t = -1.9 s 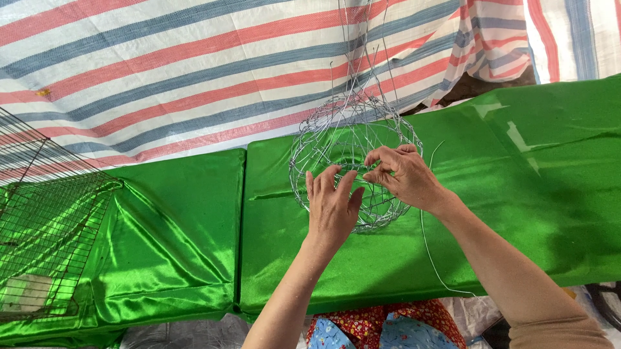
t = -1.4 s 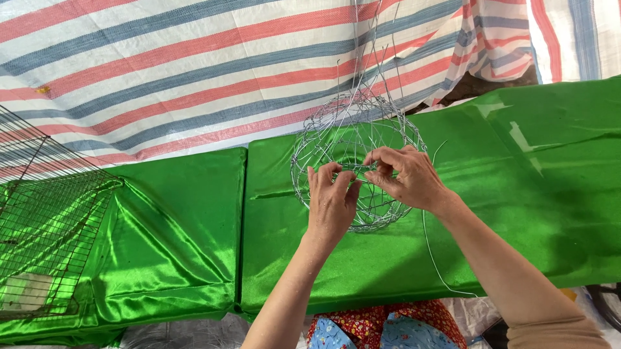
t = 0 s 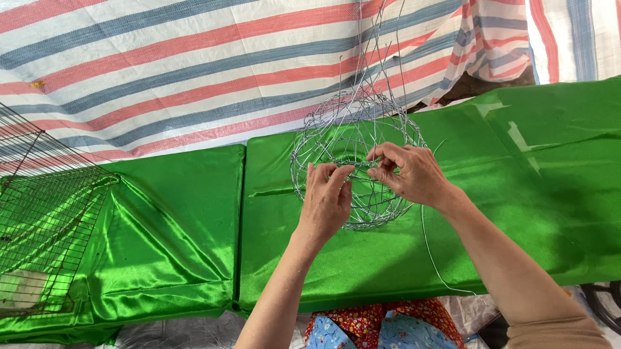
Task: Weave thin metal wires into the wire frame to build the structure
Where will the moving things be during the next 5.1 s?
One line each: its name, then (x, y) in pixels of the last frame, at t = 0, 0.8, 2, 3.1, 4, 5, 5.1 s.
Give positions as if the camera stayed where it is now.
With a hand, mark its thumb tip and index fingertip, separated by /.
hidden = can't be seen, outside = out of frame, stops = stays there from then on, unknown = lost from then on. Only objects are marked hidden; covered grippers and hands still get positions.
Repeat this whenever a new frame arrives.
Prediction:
round woven wire frame: (357, 161) (355, 161) (359, 161) (363, 167) (351, 150) (342, 136) (343, 136)
left hand: (347, 181)/(352, 166) (339, 178)/(345, 160) (373, 181)/(361, 185) (371, 197)/(365, 198) (356, 151)/(351, 158) (331, 123)/(330, 127) (333, 125)/(333, 129)
right hand: (369, 168)/(370, 161) (370, 168)/(369, 161) (367, 161)/(374, 150) (372, 166)/(370, 154) (389, 191)/(390, 185) (357, 176)/(362, 167) (351, 168)/(360, 161)

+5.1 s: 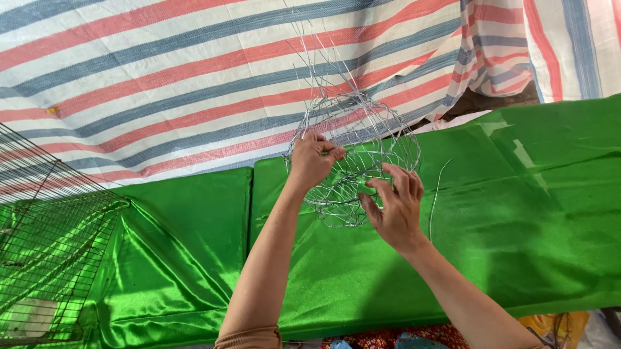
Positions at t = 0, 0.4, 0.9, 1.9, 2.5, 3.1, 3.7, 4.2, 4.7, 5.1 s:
round woven wire frame: (353, 160) (356, 156) (356, 155) (352, 150) (350, 153) (356, 152) (361, 152) (363, 152) (369, 157) (377, 159)
short thin wire piece: hidden hidden hidden hidden hidden hidden (388, 188) (456, 176) (464, 186) (462, 182)
left hand: (343, 149)/(343, 153) (351, 154)/(351, 159) (357, 162)/(353, 168) (347, 150)/(344, 156) (347, 152)/(345, 159) (363, 161)/(354, 154) (367, 178)/(363, 162) (369, 180)/(372, 161) (380, 184)/(382, 176) (395, 208)/(395, 200)
right hand: (361, 192)/(370, 185) (364, 192)/(376, 185) (365, 201)/(379, 190) (363, 201)/(358, 194) (369, 206)/(358, 198) (376, 195)/(368, 191) (374, 186)/(375, 196) (425, 183)/(411, 181) (449, 202)/(436, 191) (449, 200)/(435, 188)

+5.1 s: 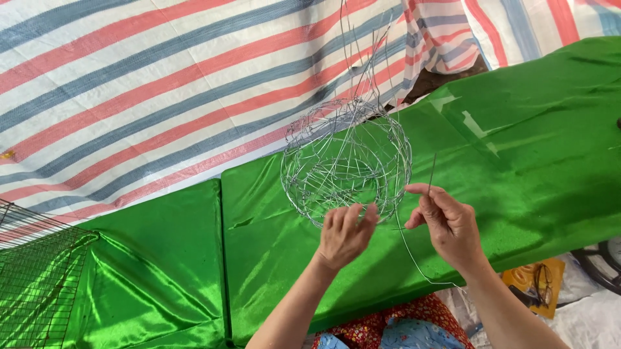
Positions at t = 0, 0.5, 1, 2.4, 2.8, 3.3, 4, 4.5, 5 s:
round woven wire frame: (346, 165) (339, 162) (328, 156) stops
short thin wire piece: (431, 178) (416, 180) (403, 191) (373, 239) (372, 238) (365, 240) (371, 226) (360, 223) hidden
left hand: (373, 212)/(371, 204) (366, 202)/(359, 213) (345, 183)/(343, 195) (341, 183)/(342, 187) (340, 182)/(341, 186) (340, 183)/(342, 190) (337, 187)/(344, 193) (346, 192)/(350, 200) (344, 193)/(344, 203)
right hand: (421, 199)/(406, 188) (412, 202)/(398, 193) (404, 199)/(390, 187) (392, 237)/(380, 240) (392, 237)/(381, 242) (381, 229)/(371, 233) (371, 222)/(363, 225) (363, 211)/(356, 220) (356, 196)/(375, 220)

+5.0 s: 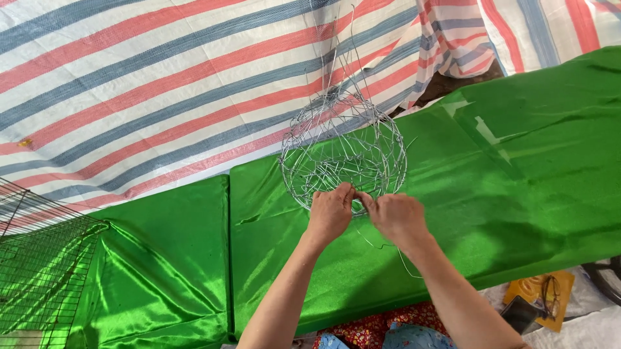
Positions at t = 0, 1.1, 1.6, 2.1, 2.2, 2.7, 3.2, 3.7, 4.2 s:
round woven wire frame: (343, 155) (347, 161) (342, 157) (343, 159) (345, 159) (346, 163) (350, 162) (353, 160) (356, 157)
short thin wire piece: hidden (346, 142) (335, 135) (338, 132) (339, 130) (338, 113) (326, 140) (343, 110) (341, 127)
left hand: (353, 191)/(353, 201) (355, 194)/(356, 204) (384, 217)/(352, 201) (378, 215)/(356, 203) (376, 214)/(356, 204) (370, 211)/(356, 204) (367, 208)/(359, 208) (371, 226)/(359, 203) (370, 210)/(361, 205)
right hand: (365, 195)/(383, 219) (347, 147)/(346, 156) (335, 141)/(337, 148) (342, 136)/(341, 144) (341, 134)/(340, 142) (335, 118)/(333, 126) (328, 135)/(324, 151) (344, 116)/(335, 128) (343, 140)/(335, 147)

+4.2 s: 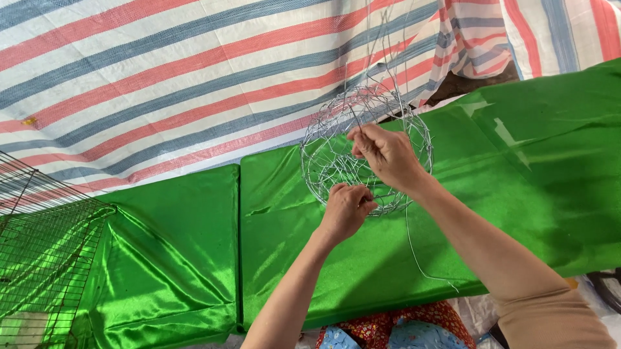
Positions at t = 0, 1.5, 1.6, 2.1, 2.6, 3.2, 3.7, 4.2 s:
short thin wire piece: (356, 120) (358, 116) (361, 116) (370, 122) (378, 100) hidden hidden hidden
left hand: (378, 207)/(369, 201) (346, 215)/(345, 209) (351, 223)/(348, 212) (354, 230)/(347, 218) (361, 223)/(355, 205) (375, 216)/(364, 197) (383, 219)/(374, 222) (387, 220)/(376, 226)
right hand: (358, 134)/(349, 141) (356, 120)/(358, 132) (358, 119)/(359, 135) (367, 125)/(369, 138) (371, 116)/(368, 121) (400, 173)/(402, 162) (390, 202)/(400, 194) (391, 210)/(393, 209)

